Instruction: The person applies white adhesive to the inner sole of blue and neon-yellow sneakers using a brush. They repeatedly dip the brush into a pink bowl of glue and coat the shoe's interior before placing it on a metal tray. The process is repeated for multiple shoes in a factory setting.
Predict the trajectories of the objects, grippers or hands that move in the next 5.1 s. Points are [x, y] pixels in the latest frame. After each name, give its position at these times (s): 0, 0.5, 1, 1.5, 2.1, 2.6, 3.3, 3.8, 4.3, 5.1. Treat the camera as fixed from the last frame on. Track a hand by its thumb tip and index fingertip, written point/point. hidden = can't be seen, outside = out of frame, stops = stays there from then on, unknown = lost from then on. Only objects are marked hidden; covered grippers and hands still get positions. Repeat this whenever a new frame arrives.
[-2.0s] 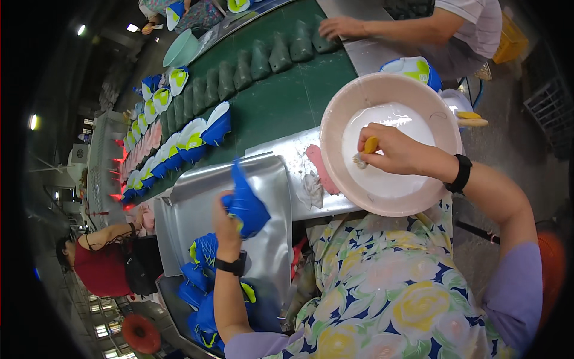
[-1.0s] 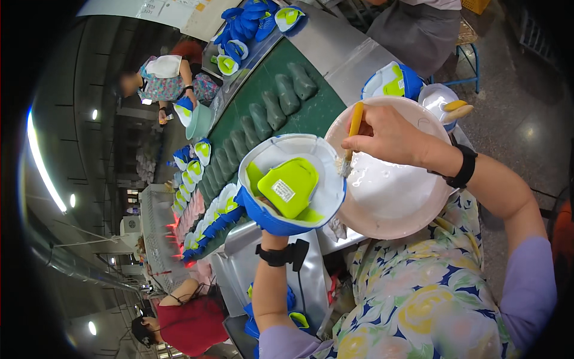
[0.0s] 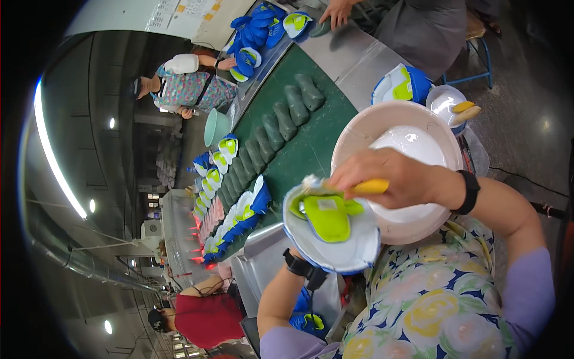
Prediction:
yellow-handled glue brush: [350, 186] [355, 163] [352, 181] [359, 162] [420, 153] [396, 158] [377, 184] [388, 189] [389, 149] [381, 131]
blue and neon-yellow sneaker upper: [331, 226] [336, 212] [333, 214] [320, 204] [265, 194] stops
blue and neon-yellow sneaker upper: hidden hidden hidden hidden hidden [312, 290] [309, 259] [287, 257] [279, 248] [325, 170]
blue and neon-yellow sneaker upper: hidden hidden hidden hidden hidden hidden hidden [306, 250] [329, 243] [329, 243]
left hand: [311, 200]/[335, 188] [308, 198]/[330, 185] [292, 205]/[306, 187] [291, 200]/[297, 185] [267, 211]/[253, 208] [297, 277]/[288, 278] [298, 268]/[295, 256] [276, 264]/[272, 253] [251, 244]/[260, 234] [290, 189]/[296, 162]
right hand: [350, 199]/[344, 189] [353, 176]/[354, 165] [363, 186]/[353, 181] [360, 170]/[360, 157] [423, 153]/[418, 145] [397, 164]/[398, 157] [381, 187]/[379, 180] [397, 199]/[393, 191] [393, 155]/[392, 147] [375, 134]/[383, 127]

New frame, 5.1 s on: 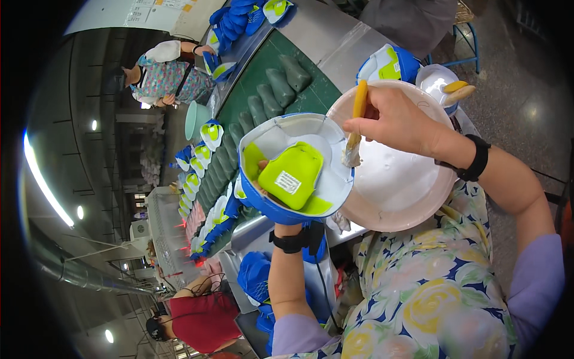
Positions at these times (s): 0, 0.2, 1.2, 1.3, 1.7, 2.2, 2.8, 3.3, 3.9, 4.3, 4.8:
yellow-handled glue brush: [357, 121] [358, 128] [339, 145] [345, 140] [328, 154] [349, 133] [389, 140] [379, 166] [374, 137] [354, 116] [358, 138]
blue and neon-yellow sneaker upper: [296, 168] [292, 165] [324, 206] [327, 203] [327, 199] [296, 180] [252, 184] stops
blue and neon-yellow sneaker upper: [316, 250] [316, 250] [316, 250] [316, 250] [316, 250] [316, 250] [316, 250] [310, 244] [278, 222] [301, 180] [286, 168]
left hand: [259, 191]/[265, 160] [257, 188]/[263, 160] [305, 184]/[322, 169] [300, 182]/[316, 169] [286, 184]/[299, 167] [268, 185]/[275, 172] [255, 206]/[248, 195] [297, 233]/[294, 228] [241, 209]/[257, 185] [267, 176]/[284, 151] [263, 191]/[265, 151]
right hand: [349, 126]/[359, 117] [349, 129]/[358, 128] [339, 163]/[338, 149] [345, 156]/[344, 145] [341, 165]/[333, 154] [352, 141]/[356, 130] [388, 144]/[388, 135] [388, 178]/[382, 170] [379, 152]/[372, 144] [354, 128]/[360, 114] [352, 136]/[359, 140]

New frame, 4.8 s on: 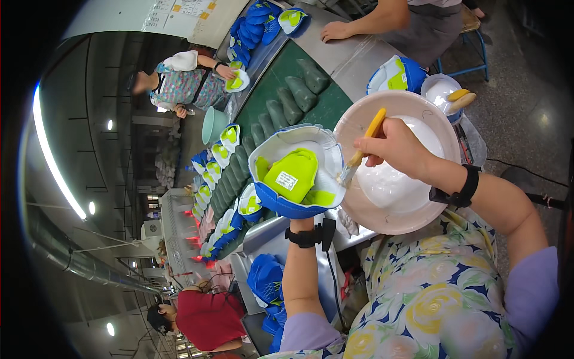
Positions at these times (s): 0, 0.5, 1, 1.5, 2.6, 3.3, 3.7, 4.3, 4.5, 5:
yellow-handled glue brush: [363, 145] [360, 155] [330, 202] [369, 147] [368, 140] [413, 148] [403, 174] [414, 150] [372, 149] [385, 165]
blue and neon-yellow sneaker upper: [297, 171] [291, 169] [351, 234] [337, 204] [292, 175] [268, 175] stops
blue and neon-yellow sneaker upper: hidden hidden hidden hidden hidden [273, 268] [268, 262] [297, 240] [292, 239] [265, 263]
left hand: [276, 193]/[279, 157] [273, 191]/[265, 157] [313, 213]/[340, 176] [302, 211]/[319, 171] [279, 184]/[281, 174] [254, 245]/[240, 244] [272, 270]/[267, 261] [292, 254]/[281, 241] [316, 254]/[305, 240] [259, 269]/[249, 258]
right hand: [357, 144]/[364, 148] [354, 161]/[358, 153] [341, 207]/[332, 204] [368, 157]/[368, 146] [360, 147]/[368, 138] [415, 148]/[411, 138] [408, 176]/[404, 166] [414, 152]/[412, 142] [372, 156]/[379, 150] [390, 173]/[390, 166]

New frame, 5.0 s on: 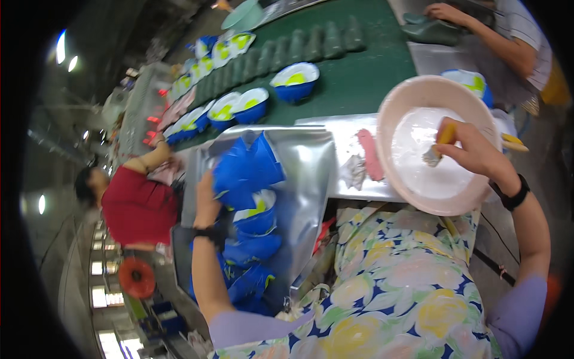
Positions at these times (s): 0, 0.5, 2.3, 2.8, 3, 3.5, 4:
yellow-handled glue brush: [441, 144] [448, 138] [465, 112] [439, 108] [446, 103] [442, 118] [438, 107]
blue and neon-yellow sneaker upper: [235, 175] [198, 165] [353, 93] [371, 158] [369, 150] [376, 145] [359, 125]
blue and neon-yellow sneaker upper: [263, 163] [237, 161] hidden hidden hidden hidden hidden
left hand: [225, 179]/[220, 160] [192, 164]/[191, 149] [337, 84]/[335, 68] [373, 124]/[388, 119] [368, 114]/[383, 111] [356, 104]/[374, 101] [325, 91]/[345, 84]
right hand: [442, 153]/[444, 147] [450, 143]/[451, 135] [459, 113]/[456, 109] [435, 121]/[442, 110] [439, 113]/[444, 101] [444, 129]/[447, 120] [436, 113]/[442, 103]

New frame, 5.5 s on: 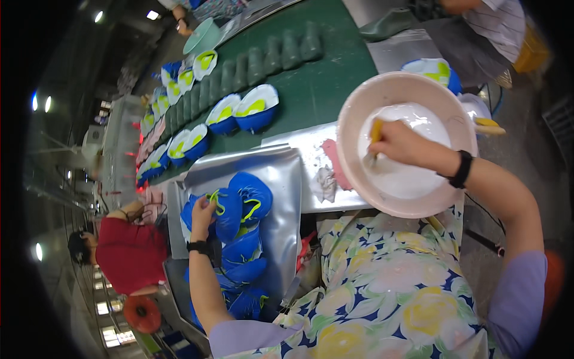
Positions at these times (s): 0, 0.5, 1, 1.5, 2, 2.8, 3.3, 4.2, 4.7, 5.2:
yellow-handled glue brush: [374, 141] [424, 125] [419, 75] [407, 112] [431, 111] [421, 125] [417, 117] [446, 144] [380, 167] [417, 95]
blue and neon-yellow sneaker upper: [224, 214] [179, 175] [360, 120] [350, 106] [339, 143] [367, 159] [356, 155] [247, 100] [261, 96] [261, 96]
blue and neon-yellow sneaker upper: [253, 197] [253, 197] [253, 197] [253, 197] [253, 197] [253, 197] [253, 197] [253, 197] [243, 196] [385, 140]
left hand: [215, 208]/[210, 202] [167, 167]/[163, 148] [309, 124]/[322, 104] [304, 115]/[296, 95] [295, 117]/[305, 104] [312, 132]/[330, 121] [308, 137]/[321, 122] [233, 133]/[228, 117] [242, 196]/[237, 183] [302, 127]/[306, 109]
right hand: [372, 150]/[376, 145] [422, 136]/[425, 126] [412, 87]/[420, 77] [405, 110]/[403, 111] [425, 120]/[428, 107] [415, 130]/[416, 115] [413, 133]/[417, 119] [443, 145]/[447, 138] [388, 173]/[387, 165] [417, 110]/[422, 95]

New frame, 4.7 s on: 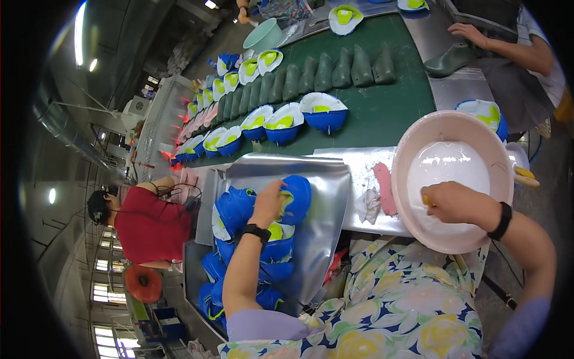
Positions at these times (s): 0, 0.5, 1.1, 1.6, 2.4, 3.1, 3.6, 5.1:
yellow-handled glue brush: [426, 199] [476, 141] [475, 160] [490, 160] [477, 156] [470, 156] [487, 172] [433, 195]
blue and neon-yellow sneaker upper: [293, 199] [440, 178] [490, 147] [456, 190] [450, 197] [406, 152] [336, 106] [327, 116]
blue and neon-yellow sneaker upper: hidden hidden hidden hidden hidden hidden [269, 230] [330, 199]
left hand: [286, 198]/[284, 185] [368, 148]/[373, 131] [402, 135]/[387, 109] [386, 144]/[409, 145] [383, 147]/[397, 143] [352, 136]/[363, 123] [327, 120]/[320, 105] [309, 192]/[312, 180]
right hand: [432, 207]/[433, 198] [474, 155]/[480, 142] [474, 157]/[471, 155] [483, 172]/[489, 161] [476, 168]/[480, 160] [468, 162]/[472, 155] [489, 172]/[492, 167] [439, 204]/[438, 195]

